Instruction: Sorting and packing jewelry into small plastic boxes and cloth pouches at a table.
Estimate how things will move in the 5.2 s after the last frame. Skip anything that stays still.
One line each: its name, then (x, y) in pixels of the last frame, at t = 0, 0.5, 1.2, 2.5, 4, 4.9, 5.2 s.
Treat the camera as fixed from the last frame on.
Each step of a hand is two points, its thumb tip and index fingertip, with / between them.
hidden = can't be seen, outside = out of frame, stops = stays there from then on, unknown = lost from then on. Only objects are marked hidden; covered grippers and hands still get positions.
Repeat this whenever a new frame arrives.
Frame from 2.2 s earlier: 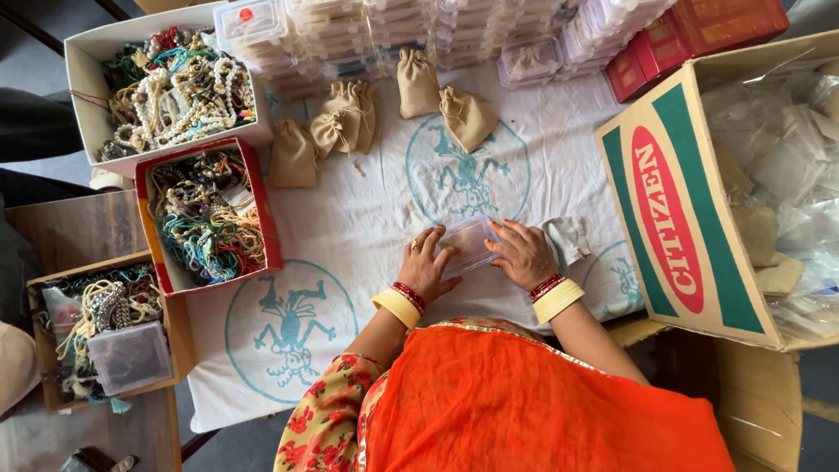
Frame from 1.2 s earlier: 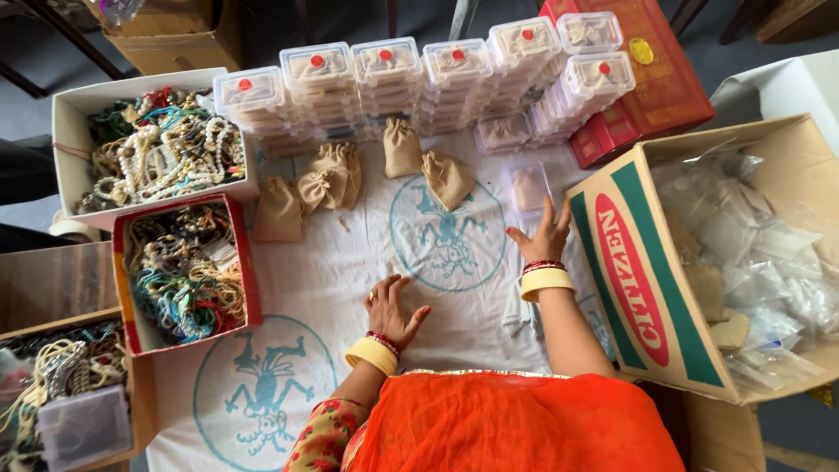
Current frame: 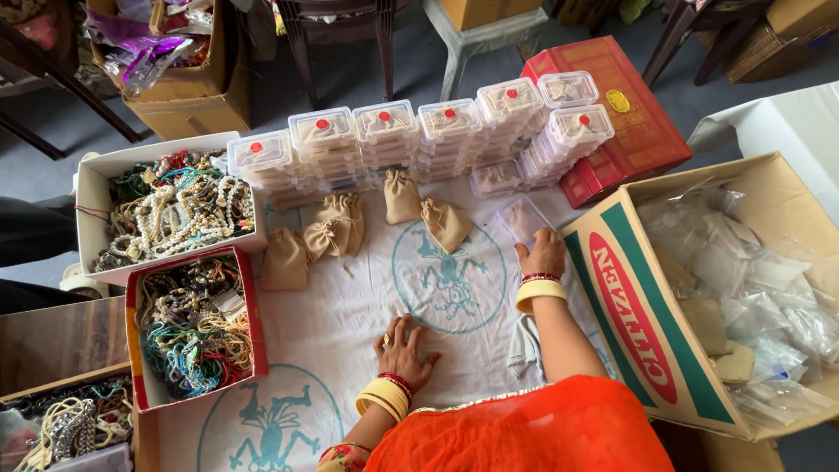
clear plastic box with a pouch inside: (523, 220) (535, 212) (548, 206) stops
left hand: (437, 357)/(423, 328) (438, 358)/(425, 330) (504, 369)/(503, 349) (479, 364)/(463, 333) (496, 382)/(494, 345) (511, 368)/(507, 334) (508, 370)/(506, 336)
right hand: (516, 245)/(534, 233) (521, 235)/(537, 214) (640, 250)/(649, 231) outside outside outside outside

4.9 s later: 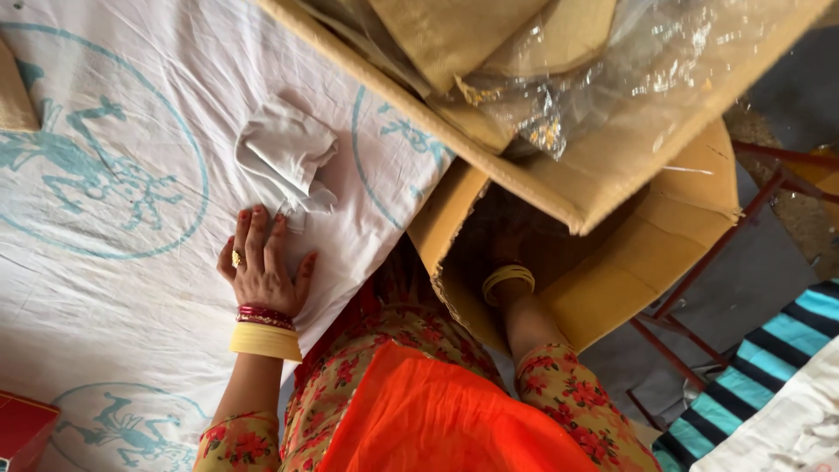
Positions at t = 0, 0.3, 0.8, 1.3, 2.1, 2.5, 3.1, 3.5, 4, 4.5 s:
empty clear plastic box: hidden hidden (560, 293) (289, 156) (236, 157) stops
empty clear plastic box: hidden hidden (575, 234) (362, 141) (386, 133) stops
bunch of empty clear plastic boxes: hidden hidden hidden hidden hidden hidden hidden (570, 239) (270, 60) (223, 79)
left hand: (313, 251)/(279, 217) (315, 251)/(285, 215) (321, 255)/(296, 216) (318, 256)/(294, 221) (320, 243)/(294, 216) (317, 240)/(291, 214) (324, 238)/(301, 206) (332, 246)/(310, 213) (317, 245)/(295, 211) (306, 244)/(282, 219)
right hand: (469, 259)/(478, 245) (494, 241)/(506, 225) (552, 271)/(577, 244) (401, 201)/(410, 158) (545, 134)/(541, 127) (527, 178)/(525, 168) (524, 195)/(525, 179) (565, 250)/(572, 215) (437, 214)/(429, 172) (513, 203)/(531, 177)

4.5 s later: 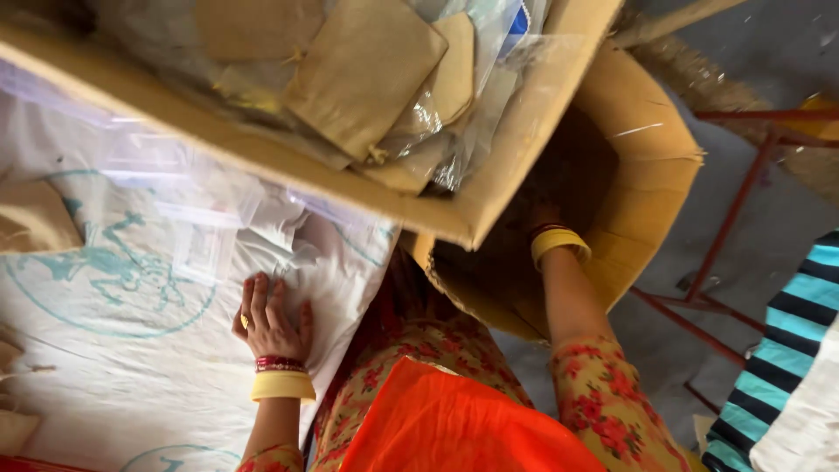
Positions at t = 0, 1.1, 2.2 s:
empty clear plastic box: hidden (518, 255) (352, 233)
left hand: (305, 300)/(279, 282) (315, 281)/(294, 261) (249, 359)/(243, 352)
right hand: (507, 219)/(520, 190) (525, 248)/(523, 243) (373, 243)/(376, 245)

